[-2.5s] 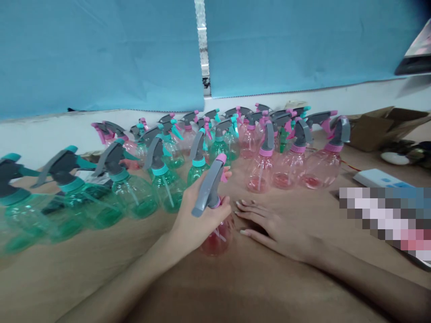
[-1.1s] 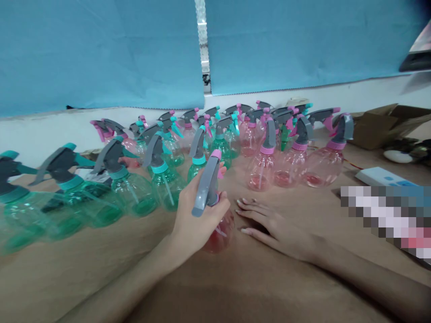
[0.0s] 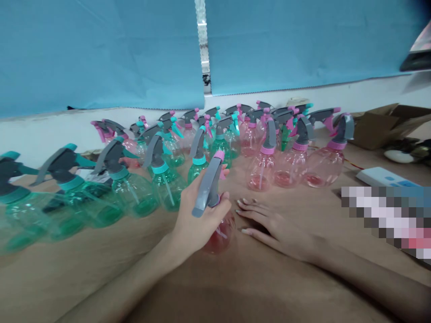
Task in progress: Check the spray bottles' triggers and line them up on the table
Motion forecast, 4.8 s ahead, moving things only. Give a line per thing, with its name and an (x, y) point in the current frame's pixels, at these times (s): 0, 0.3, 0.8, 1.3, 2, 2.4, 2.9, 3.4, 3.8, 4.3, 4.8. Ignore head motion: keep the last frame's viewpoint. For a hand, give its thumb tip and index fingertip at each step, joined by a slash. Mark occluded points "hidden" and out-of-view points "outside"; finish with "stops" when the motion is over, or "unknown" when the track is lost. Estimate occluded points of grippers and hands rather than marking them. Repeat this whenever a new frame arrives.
pink spray bottle with grey head: (215, 212) (215, 213) (213, 215) (215, 212) (243, 208) (238, 179) (232, 166) stops
pink spray bottle with grey head: (264, 161) (264, 161) (264, 161) (264, 161) (264, 161) (264, 161) (264, 161) (268, 159) (269, 160) (284, 172) (284, 241)
left hand: (223, 194)/(226, 171) (221, 197)/(229, 175) (219, 198)/(226, 191) (219, 195)/(224, 174) (270, 187)/(251, 159) (215, 217)/(212, 200) (209, 220)/(213, 211) (216, 215)/(221, 206) (238, 220)/(242, 211) (257, 213)/(258, 206) (284, 206)/(264, 171)
right hand: (247, 233)/(236, 212) (247, 234)/(236, 212) (246, 233)/(236, 213) (246, 236)/(237, 212) (236, 226)/(242, 198) (233, 188)/(241, 172) (227, 175)/(240, 163) (253, 174)/(255, 160) (258, 164)/(269, 151) (264, 174)/(276, 164) (244, 256)/(256, 212)

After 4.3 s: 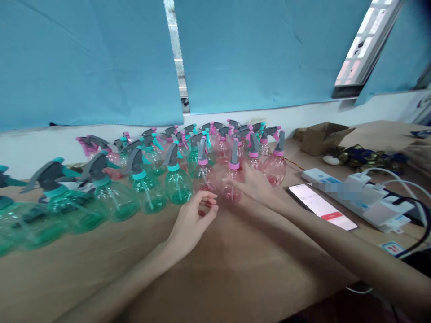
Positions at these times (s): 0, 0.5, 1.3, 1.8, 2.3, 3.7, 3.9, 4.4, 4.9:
pink spray bottle with grey head: (234, 175) (209, 213) (154, 224) (152, 205) (156, 206) (159, 204) (158, 204) stops
left hand: (215, 206)/(217, 202) (227, 197)/(217, 175) (180, 201)/(184, 189) (179, 202)/(176, 204) (181, 202)/(178, 202) (183, 200)/(182, 200) (182, 202)/(180, 200) (179, 205)/(174, 206) (181, 203)/(178, 201)
right hand: (226, 179)/(237, 171) (199, 236)/(215, 206) (206, 237)/(205, 210) (212, 234)/(209, 211) (213, 236)/(208, 210) (213, 232)/(207, 209) stops

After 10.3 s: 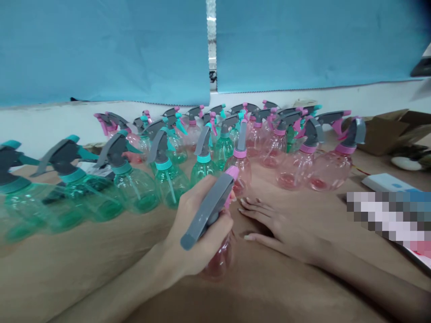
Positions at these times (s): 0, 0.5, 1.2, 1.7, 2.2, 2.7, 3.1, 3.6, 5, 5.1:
pink spray bottle with grey head: (214, 230) (215, 226) (215, 226) (214, 227) (216, 238) (217, 233) (217, 229) (214, 226) (283, 190) (282, 182)
left hand: (223, 212)/(223, 212) (224, 209)/(228, 203) (224, 210)/(225, 206) (225, 210)/(226, 207) (224, 218)/(220, 224) (225, 211)/(229, 209) (221, 211)/(227, 204) (224, 205)/(225, 189) (247, 216)/(244, 184) (245, 211)/(240, 186)

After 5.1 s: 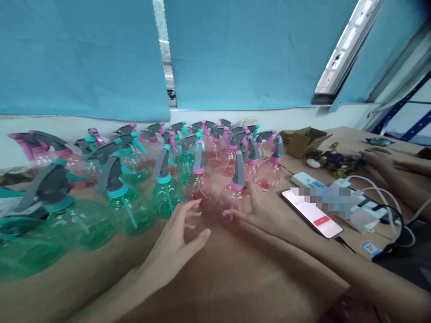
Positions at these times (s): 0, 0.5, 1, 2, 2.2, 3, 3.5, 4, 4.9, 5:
pink spray bottle with grey head: (236, 194) (229, 178) stops
pink spray bottle with grey head: (251, 167) (251, 167) (251, 167) (247, 170) (252, 177) (209, 235) (164, 239) (163, 241) stops
left hand: (206, 227)/(202, 204) (209, 226)/(207, 208) (218, 226)/(217, 210) (239, 221)/(237, 206) (238, 216)/(235, 204) (221, 215)/(217, 190) (168, 221)/(177, 202) (167, 223)/(171, 222) (171, 221)/(177, 211) (172, 222)/(177, 209)
right hand: (230, 210)/(237, 189) (224, 187)/(231, 173) (225, 188)/(233, 169) (244, 170)/(251, 165) (250, 179)/(258, 172) (191, 277)/(210, 220) (190, 274)/(189, 230) (214, 258)/(206, 228) (215, 254)/(205, 227) (215, 254)/(205, 227)

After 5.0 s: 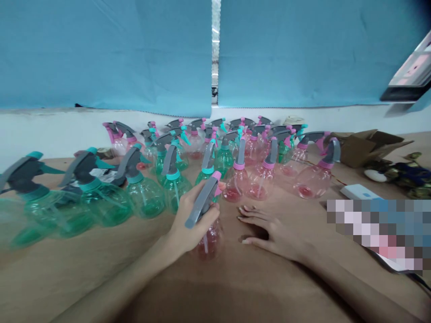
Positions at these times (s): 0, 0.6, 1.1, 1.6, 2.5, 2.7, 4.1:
left hand: (218, 204)/(222, 194) (219, 205)/(222, 194) (215, 205)/(221, 196) (216, 204)/(225, 195) (218, 202)/(226, 184) (218, 202)/(227, 183) (216, 205)/(220, 207)

